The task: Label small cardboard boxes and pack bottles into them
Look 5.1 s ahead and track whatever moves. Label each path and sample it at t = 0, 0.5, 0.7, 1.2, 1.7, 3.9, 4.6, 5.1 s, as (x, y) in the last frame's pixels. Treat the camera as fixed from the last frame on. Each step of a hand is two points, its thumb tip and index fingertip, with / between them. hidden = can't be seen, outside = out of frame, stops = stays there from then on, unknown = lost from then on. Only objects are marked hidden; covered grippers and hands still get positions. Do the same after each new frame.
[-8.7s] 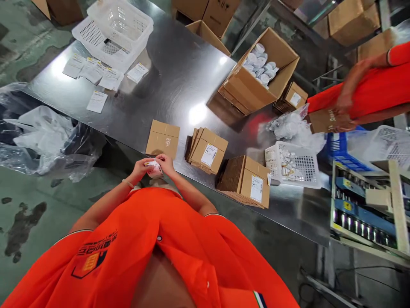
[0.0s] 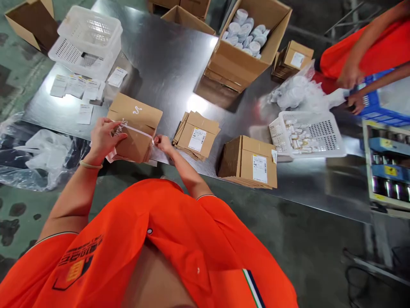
strip of shipping labels: (111, 156) (112, 153) (97, 138) (103, 139) (105, 140) (78, 208) (37, 183) (83, 178)
bundle of flat cardboard boxes: (133, 128) (134, 130) (133, 128) (133, 130) (135, 131) (128, 136) stops
white plastic strap: (138, 131) (138, 131) (142, 131) (136, 130) (136, 130) outside hidden hidden
left hand: (124, 134)/(119, 123) (124, 134)/(121, 121) (132, 129)/(130, 122) (147, 130)/(143, 120) (149, 132)/(146, 122) (64, 209)/(69, 212) (20, 181)/(22, 171) (76, 179)/(84, 162)

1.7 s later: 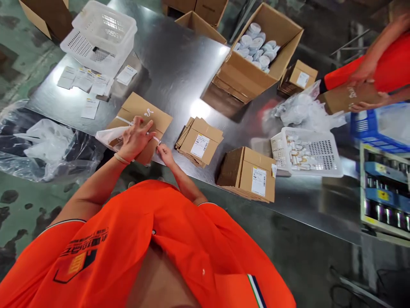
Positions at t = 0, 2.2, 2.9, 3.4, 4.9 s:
strip of shipping labels: (109, 137) (73, 201) (34, 173) (83, 172) (121, 155)
bundle of flat cardboard boxes: (139, 130) (132, 135) stops
white plastic strap: (141, 129) outside hidden hidden hidden
small flat cardboard box: hidden (125, 130) (125, 130) (125, 130) (142, 125)
left hand: (153, 133)/(151, 123) (59, 201)/(63, 204) (18, 169)/(20, 158) (76, 173)/(85, 156) (123, 145)/(125, 133)
right hand: (153, 143)/(158, 153) outside (49, 181)/(53, 178) (78, 165)/(86, 159) (166, 132)/(173, 125)

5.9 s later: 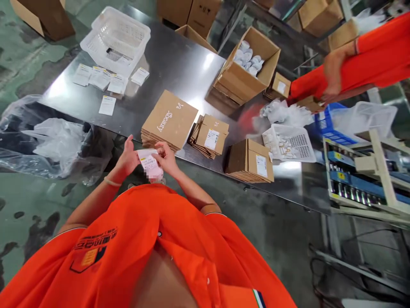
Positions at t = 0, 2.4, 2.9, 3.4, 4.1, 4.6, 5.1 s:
strip of shipping labels: (150, 163) (156, 154) (152, 154) (149, 159) (157, 149) (135, 155) (156, 156)
small flat cardboard box: (170, 119) (183, 123) (216, 133) stops
small flat cardboard box: hidden (170, 119) (170, 119) (170, 119) (170, 119) (170, 119) (196, 127)
left hand: (143, 145)/(143, 138) (159, 145)/(160, 136) (155, 155)/(152, 142) (148, 152)/(146, 140) (156, 161)/(156, 157) (135, 143)/(136, 145) (159, 147)/(161, 143)
right hand: (149, 154)/(151, 149) (193, 127)/(197, 125) (190, 142)/(194, 139) (150, 149)/(152, 148) (179, 118)/(179, 120) (158, 122)/(166, 110) (212, 136)/(212, 135)

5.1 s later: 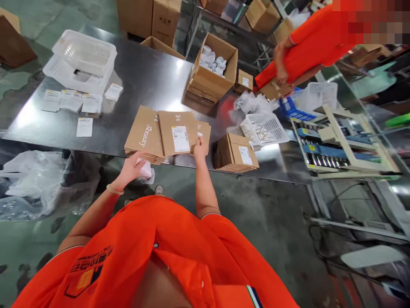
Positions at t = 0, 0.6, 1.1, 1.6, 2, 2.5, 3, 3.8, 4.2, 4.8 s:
strip of shipping labels: (145, 170) (134, 169) (140, 177) (144, 161) (131, 171) (144, 169) (136, 168) (138, 176) (141, 174) (134, 181)
small flat cardboard box: (178, 133) (194, 135) (194, 135) (194, 135) (194, 135) hidden hidden hidden hidden hidden
small flat cardboard box: (145, 132) (145, 132) (145, 132) (145, 132) (145, 132) (176, 134) (196, 135) stops
left hand: (146, 161)/(147, 156) (127, 153)/(126, 150) (141, 168)/(138, 161) (144, 175)/(144, 173) (125, 164)/(124, 160) (145, 163)/(146, 160) (134, 157)/(128, 150) (138, 172)/(136, 162) (143, 172)/(140, 165) (128, 175)/(121, 184)
right hand: (195, 138)/(194, 137) (137, 175)/(140, 173) (138, 164)/(139, 164) (160, 126)/(160, 129) (141, 137)/(147, 124) unknown

